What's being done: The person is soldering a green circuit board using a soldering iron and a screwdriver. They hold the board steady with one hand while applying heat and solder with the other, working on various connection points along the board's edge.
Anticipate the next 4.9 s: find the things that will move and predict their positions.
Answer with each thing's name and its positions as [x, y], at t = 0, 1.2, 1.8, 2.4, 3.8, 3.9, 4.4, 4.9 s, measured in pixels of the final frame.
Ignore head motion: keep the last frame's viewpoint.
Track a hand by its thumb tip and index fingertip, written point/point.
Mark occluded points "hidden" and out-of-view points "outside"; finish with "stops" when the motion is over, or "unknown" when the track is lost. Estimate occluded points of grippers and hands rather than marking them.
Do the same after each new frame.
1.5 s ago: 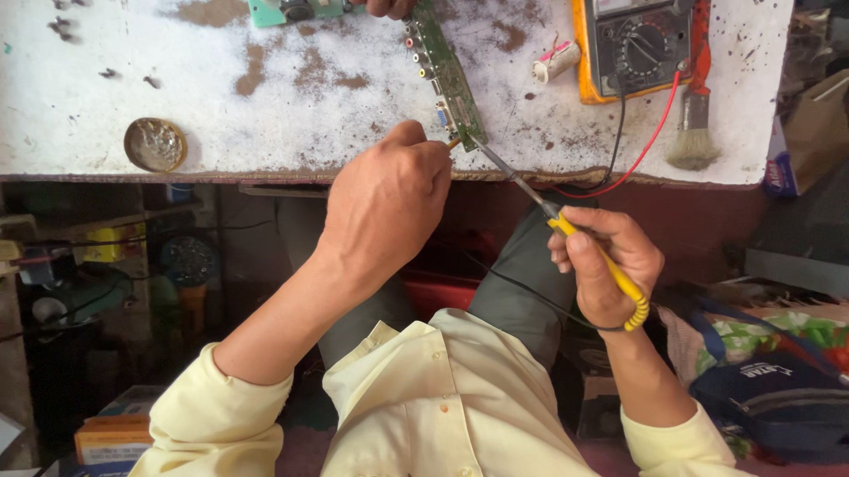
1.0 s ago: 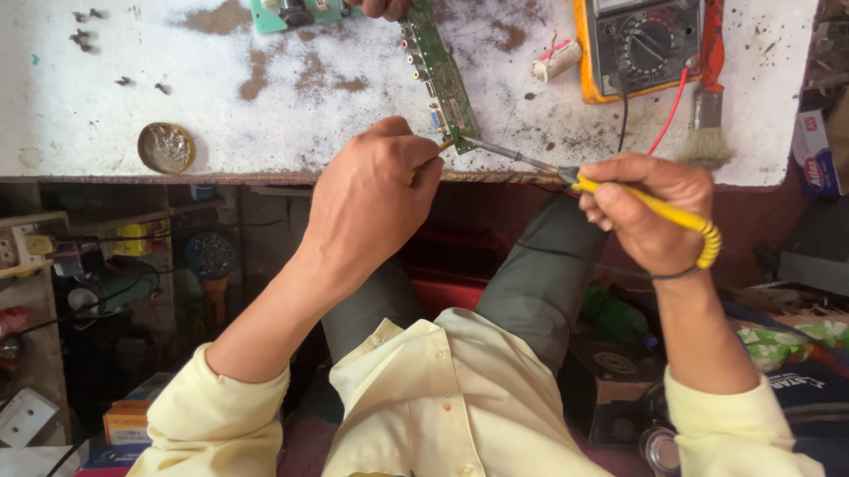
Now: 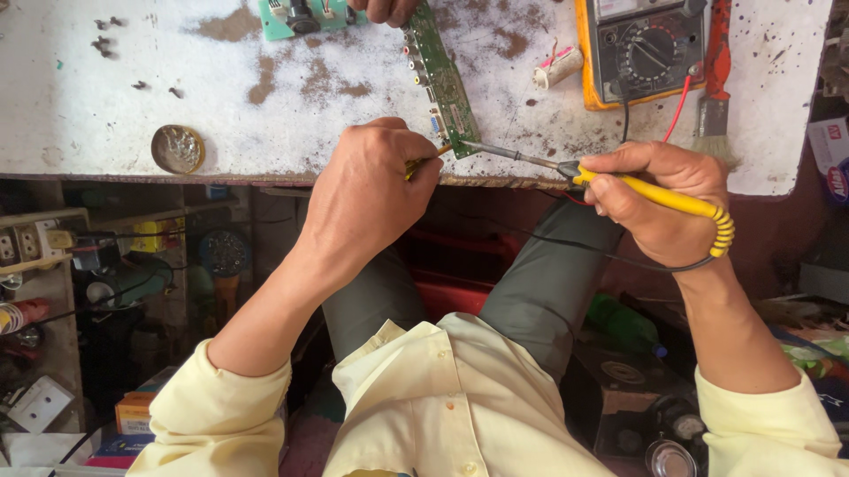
yellow soldering iron: [584, 175] [578, 184] [575, 188] [569, 201] [593, 218] [601, 223] [599, 245] [592, 243]
small yellow screwdriver: [430, 158] [432, 155] [424, 164] [413, 163] [388, 175] [393, 172] [438, 181] [443, 176]
left hand: [431, 162]/[430, 160] [430, 158]/[428, 159] [430, 164]/[426, 167] [419, 171]/[420, 163] [376, 188]/[381, 180] [397, 189]/[393, 169] [444, 177]/[440, 158] [447, 174]/[439, 154]
right hand: [601, 180]/[593, 165] [593, 194]/[585, 179] [591, 194]/[584, 178] [588, 210]/[581, 192] [618, 224]/[613, 215] [627, 232]/[619, 221] [626, 255]/[617, 239] [616, 254]/[610, 238]

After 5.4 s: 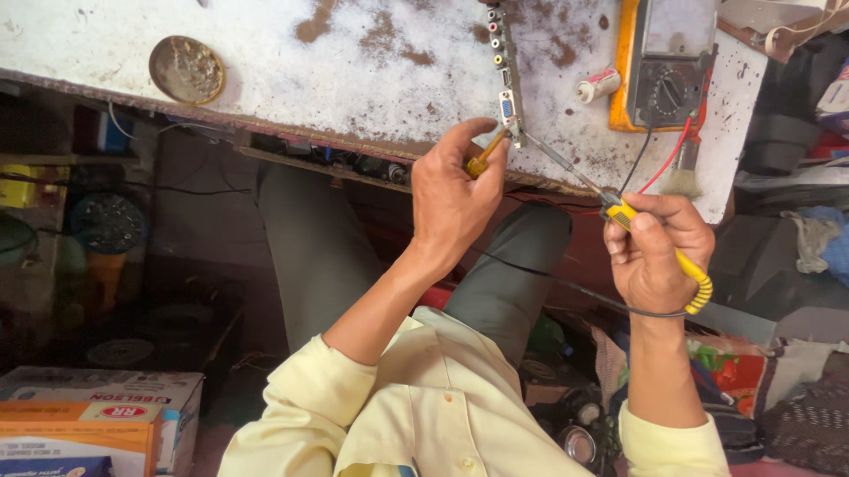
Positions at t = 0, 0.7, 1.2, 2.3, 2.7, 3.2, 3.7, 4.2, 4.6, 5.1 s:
yellow soldering iron: [620, 212] [605, 201] [583, 204] [579, 212] [575, 203] [567, 218] [574, 214] [584, 207] [589, 191] [597, 189]
small yellow screwdriver: [490, 148] [484, 136] [480, 130] [470, 119] [469, 118] [466, 121] [460, 116] [442, 127] [459, 102] [460, 98]
left hand: [504, 143]/[491, 123] [508, 147]/[491, 92] [509, 144]/[497, 97] [500, 138]/[493, 104] [499, 139]/[493, 102] [498, 139]/[491, 98] [491, 136]/[485, 95] [484, 135]/[461, 108] [491, 130]/[477, 103] [493, 132]/[478, 104]
right hand: [644, 220]/[634, 210] [634, 204]/[614, 191] [604, 198]/[583, 191] [595, 223]/[590, 205] [598, 202]/[582, 191] [582, 225]/[575, 208] [581, 226]/[581, 208] [600, 216]/[593, 200] [600, 200]/[595, 185] [612, 195]/[606, 182]

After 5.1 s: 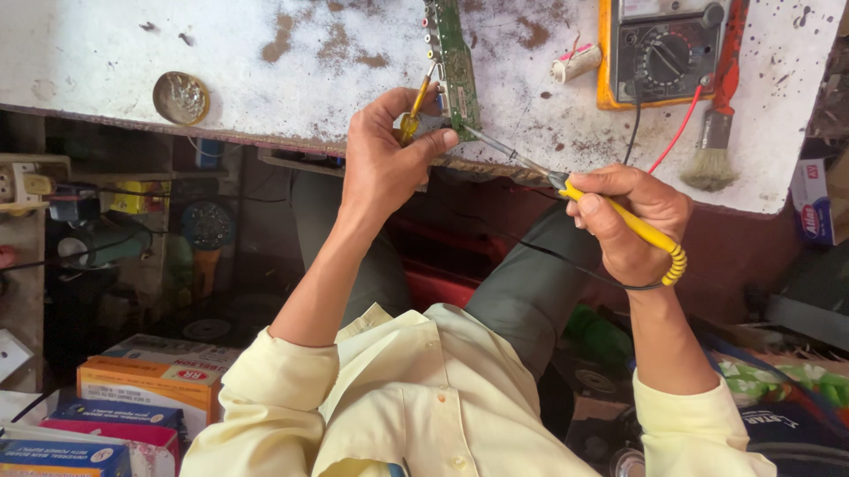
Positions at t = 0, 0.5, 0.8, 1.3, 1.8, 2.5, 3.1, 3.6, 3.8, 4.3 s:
yellow soldering iron: [572, 189] [571, 190] [569, 189] [559, 193] [559, 183] [548, 200] [545, 203] [546, 195] [554, 186] [556, 182]
right hand: [589, 196]/[582, 181] [586, 200]/[582, 185] [584, 196]/[577, 184] [568, 204]/[566, 186] [571, 194]/[568, 177] [554, 210]/[554, 189] [555, 215]/[554, 196] [562, 203]/[557, 191] [565, 193]/[558, 177] [572, 187]/[563, 176]

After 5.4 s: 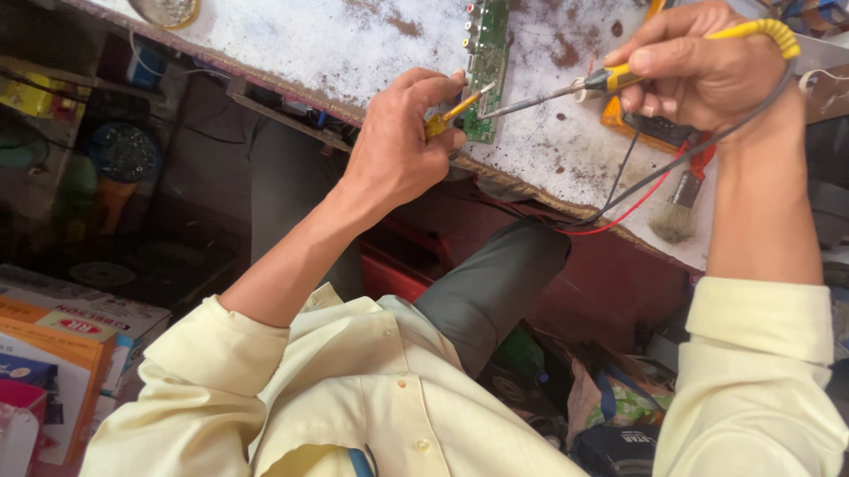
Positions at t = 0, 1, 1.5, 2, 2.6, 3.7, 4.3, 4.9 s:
yellow soldering iron: [616, 78] [542, 231] [542, 234] [554, 230] [538, 239] [559, 231] [561, 234] [566, 236]
small yellow screwdriver: [455, 111] [453, 107] [451, 84] [460, 113] [463, 119] [464, 117] stops
long green circuit board with ports: [486, 66] [488, 76] [490, 73] [492, 75] [492, 78] [495, 75] stops
left hand: [458, 136]/[463, 82] [463, 143]/[463, 92] [469, 123]/[467, 93] [460, 138]/[470, 78] [463, 140]/[472, 81] [470, 142]/[473, 82] stops
right hand: [643, 59]/[623, 64] [552, 240]/[550, 233] [547, 245]/[553, 229] [564, 241]/[564, 224] [541, 248]/[545, 235] [573, 241]/[570, 224] [576, 243]/[572, 229] [580, 243]/[577, 230]

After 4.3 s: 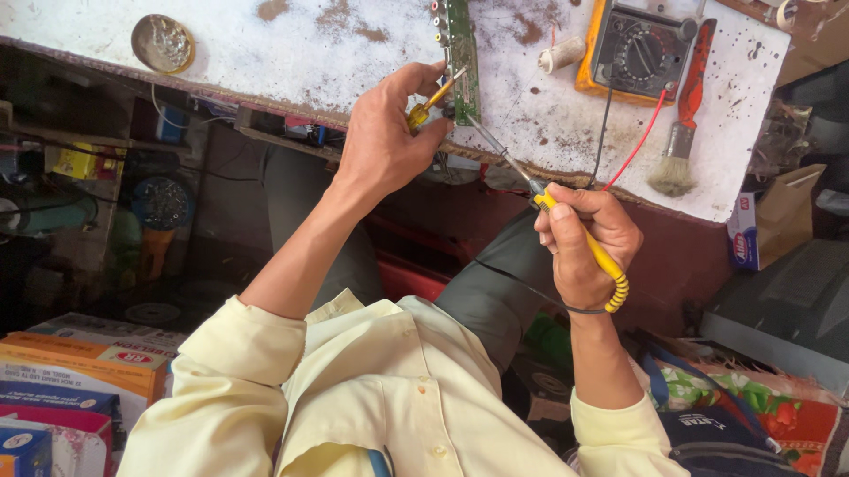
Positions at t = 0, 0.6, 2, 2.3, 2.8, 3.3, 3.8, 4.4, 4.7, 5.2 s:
yellow soldering iron: [545, 200] [550, 200] [576, 218] [564, 219] [572, 196] [572, 184] [580, 166] [568, 158] stops
small yellow screwdriver: [435, 99] [436, 96] [469, 104] [472, 103] [453, 107] [441, 102] [442, 98] stops
left hand: [445, 122]/[440, 72] [447, 121]/[443, 68] [442, 119]/[445, 62] stops
right hand: [561, 206]/[555, 193] [564, 204]/[560, 193] [593, 231]/[596, 222] [580, 230]/[581, 219] [595, 201]/[589, 188] [592, 191]/[588, 180] [601, 173]/[596, 160] [586, 169]/[579, 154] [593, 157]/[585, 146] [592, 161]/[583, 148]

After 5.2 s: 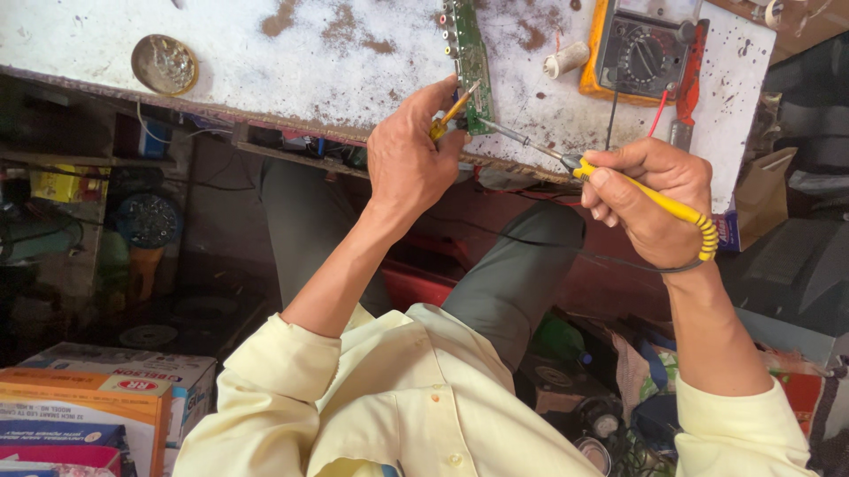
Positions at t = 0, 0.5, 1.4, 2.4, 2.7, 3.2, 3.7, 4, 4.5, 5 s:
yellow soldering iron: [584, 168] [583, 168] [579, 179] [575, 173] [583, 166] [583, 175] [579, 179] [616, 190] [618, 250] [467, 260]
small yellow screwdriver: [452, 111] [453, 109] [457, 113] [455, 112] [454, 111] [456, 114] [457, 115] [429, 109] [305, 172] [399, 270]
small black jack connector: [462, 123] [461, 122] [465, 120] [461, 121] [459, 120] [463, 122] [459, 124] [438, 122] stops
left hand: [460, 135]/[451, 78] [459, 133]/[451, 76] [461, 135]/[455, 79] [460, 134]/[451, 77] [460, 133]/[453, 78] [462, 133]/[455, 78] [458, 135]/[453, 81] [442, 132]/[433, 74] [341, 174]/[337, 167] [410, 275]/[426, 256]
right hand: [603, 175]/[593, 162] [601, 174]/[593, 163] [597, 190]/[589, 172] [594, 185]/[584, 170] [602, 166]/[593, 160] [603, 177]/[594, 171] [597, 184]/[590, 173] [635, 199]/[630, 190] [645, 260]/[630, 245] [502, 280]/[483, 247]

